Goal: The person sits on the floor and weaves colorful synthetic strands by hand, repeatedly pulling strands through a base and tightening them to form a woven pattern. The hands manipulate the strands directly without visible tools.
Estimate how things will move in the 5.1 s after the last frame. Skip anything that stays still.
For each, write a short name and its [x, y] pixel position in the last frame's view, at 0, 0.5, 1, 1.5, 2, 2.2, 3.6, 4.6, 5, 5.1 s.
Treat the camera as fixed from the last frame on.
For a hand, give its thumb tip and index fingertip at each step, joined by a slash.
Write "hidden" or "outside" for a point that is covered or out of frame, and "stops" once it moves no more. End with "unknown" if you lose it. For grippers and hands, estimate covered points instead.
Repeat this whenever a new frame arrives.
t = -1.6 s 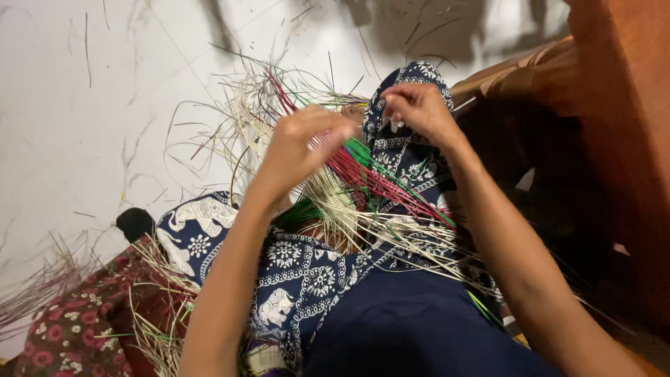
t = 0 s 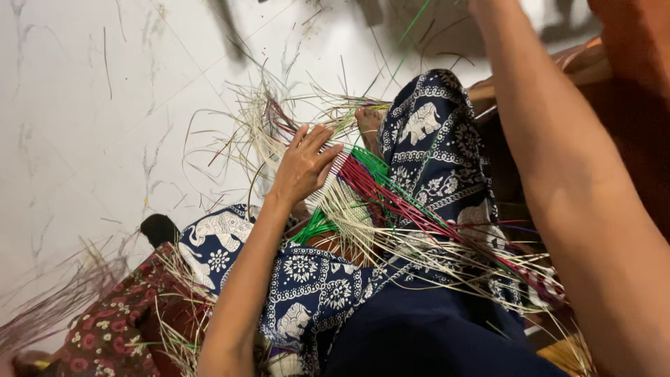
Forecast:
long green strand: hidden hidden [454, 41] [389, 82] [311, 130] [282, 148] hidden [357, 64] [317, 52] [311, 59]
left hand: [331, 160]/[340, 145] [335, 162]/[343, 147] [337, 164]/[344, 148] [341, 159]/[346, 147] [340, 141]/[336, 136] [343, 144]/[332, 142] [344, 136]/[334, 137] [344, 136]/[338, 144] [341, 123]/[332, 149] [343, 136]/[327, 156]

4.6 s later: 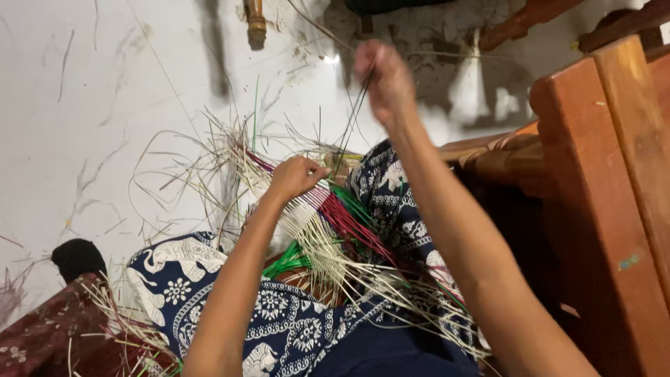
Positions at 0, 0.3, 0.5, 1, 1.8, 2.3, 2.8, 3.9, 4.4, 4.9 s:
cream, red and green woven piece with loose strands: [317, 218] [316, 218] [317, 219] [317, 217] [320, 215] [318, 218] [315, 215] [315, 214] [323, 236] [334, 334]
long green strand: [355, 113] [334, 95] [331, 99] [368, 117] [357, 107] [367, 97] [265, 94] [361, 111] [373, 133] [347, 113]
left hand: [330, 172]/[320, 179] [328, 161]/[313, 183] [327, 172]/[307, 189] [327, 180]/[322, 179] [330, 175]/[324, 177] [332, 172]/[323, 177] [329, 183]/[315, 180] [334, 174]/[329, 160] [356, 182]/[353, 162] [306, 305]/[319, 284]
right hand: [379, 52]/[365, 53] [307, 57]/[297, 65] [306, 63]/[296, 74] outside outside unknown

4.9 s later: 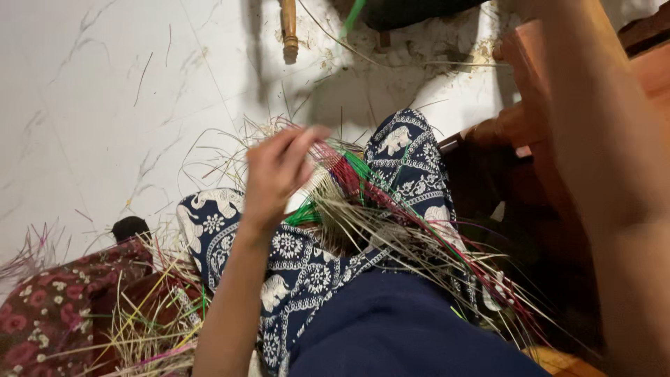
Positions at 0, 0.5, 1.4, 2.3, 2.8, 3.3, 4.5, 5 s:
cream, red and green woven piece with loose strands: [330, 183] [325, 188] [321, 185] [327, 184] [327, 184] [328, 184] [318, 191] [330, 181]
long green strand: [343, 42] [298, 219] [292, 228] [293, 226] [288, 232] [287, 230] [259, 255] [300, 223]
left hand: [308, 148]/[319, 139] [278, 251]/[288, 250] [266, 277]/[273, 272] [269, 272]/[274, 268] [263, 274]/[270, 271] [260, 273]/[267, 271] [213, 272]/[222, 269] [308, 180]/[304, 176]
right hand: [412, 21]/[411, 23] [341, 148]/[338, 146] [343, 203]/[338, 204] [353, 140]/[355, 135] [380, 91]/[381, 82] [344, 150]/[345, 147] [321, 192]/[318, 190] [288, 272]/[276, 267]

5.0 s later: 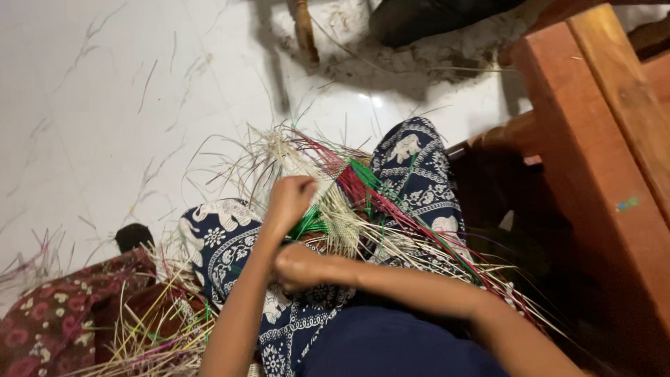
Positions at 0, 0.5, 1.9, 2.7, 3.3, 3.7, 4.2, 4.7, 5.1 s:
cream, red and green woven piece with loose strands: [331, 188] [339, 191] [325, 199] [322, 197] [318, 193] [314, 190] [321, 193] [327, 190] [327, 190]
long green strand: [299, 230] [301, 252] [275, 276] hidden hidden hidden hidden [285, 226] [262, 249]
left hand: [309, 187]/[305, 183] [335, 174]/[330, 178] [275, 228]/[272, 229] [293, 214]/[293, 213] [298, 220]/[294, 224] [300, 221]/[296, 226] [296, 234]/[291, 237] [296, 239]/[293, 238] [204, 296]/[209, 303]
right hand: [286, 280]/[274, 275] [280, 335]/[265, 331] [298, 205]/[295, 202] [308, 206]/[305, 206] [313, 192]/[314, 191] [300, 190]/[303, 189] [291, 211]/[290, 206] [310, 244]/[298, 229] [313, 244]/[300, 230]

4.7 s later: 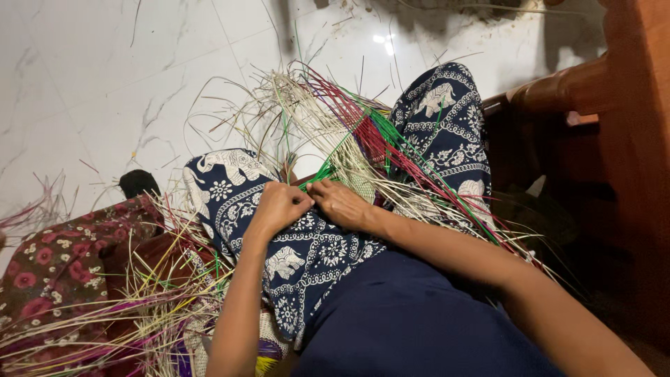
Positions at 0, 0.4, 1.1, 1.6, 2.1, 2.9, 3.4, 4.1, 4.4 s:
long green strand: [298, 185] [276, 211] [252, 199] [292, 191] [302, 185] hidden hidden hidden hidden
left hand: [310, 201]/[307, 199] [219, 265]/[225, 271] [256, 204]/[261, 213] [238, 250]/[242, 259] [238, 272]/[240, 280] [265, 236]/[260, 238] [281, 168]/[276, 167] [314, 148]/[310, 148] [330, 158]/[327, 155]
right hand: [323, 206]/[311, 189] [326, 205]/[313, 190] [321, 196]/[308, 185] [320, 196]/[309, 182] [325, 202]/[308, 179] [334, 140]/[325, 132] [330, 180]/[326, 173] [329, 154]/[321, 148] [338, 180]/[340, 178]

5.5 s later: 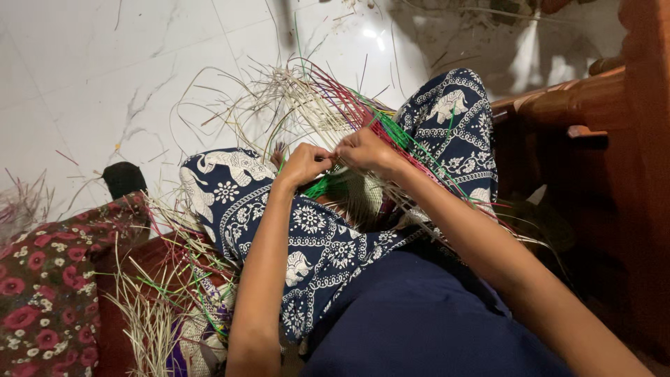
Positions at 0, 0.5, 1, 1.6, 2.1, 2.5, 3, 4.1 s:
right hand: [338, 152]/[339, 158] [323, 153]/[331, 152] [340, 157]/[346, 157] [331, 143]/[344, 139] [328, 158]/[337, 156] [330, 144]/[336, 150] [324, 151]/[332, 150] [329, 147]/[343, 147]

